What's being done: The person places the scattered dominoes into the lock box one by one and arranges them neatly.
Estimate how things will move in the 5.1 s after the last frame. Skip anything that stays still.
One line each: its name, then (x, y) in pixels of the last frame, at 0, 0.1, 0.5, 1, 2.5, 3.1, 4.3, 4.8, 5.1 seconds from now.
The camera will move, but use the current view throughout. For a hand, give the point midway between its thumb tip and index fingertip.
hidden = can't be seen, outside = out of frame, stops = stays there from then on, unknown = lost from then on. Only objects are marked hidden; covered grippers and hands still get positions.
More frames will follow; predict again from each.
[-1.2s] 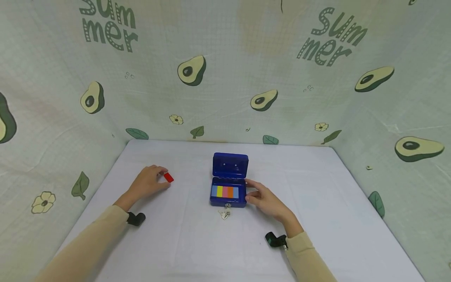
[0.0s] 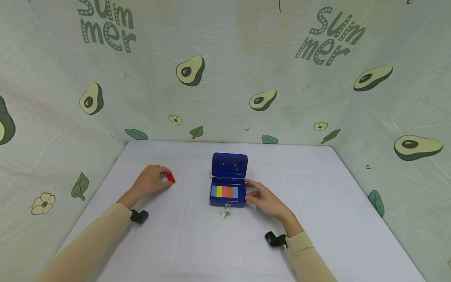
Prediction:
red domino: (171, 178) (172, 178) (179, 176) (194, 173) (223, 180) (233, 186) (240, 190) stops
left hand: (169, 180) (170, 179) (178, 177) (194, 175) (225, 183) (236, 188) (242, 194) stops

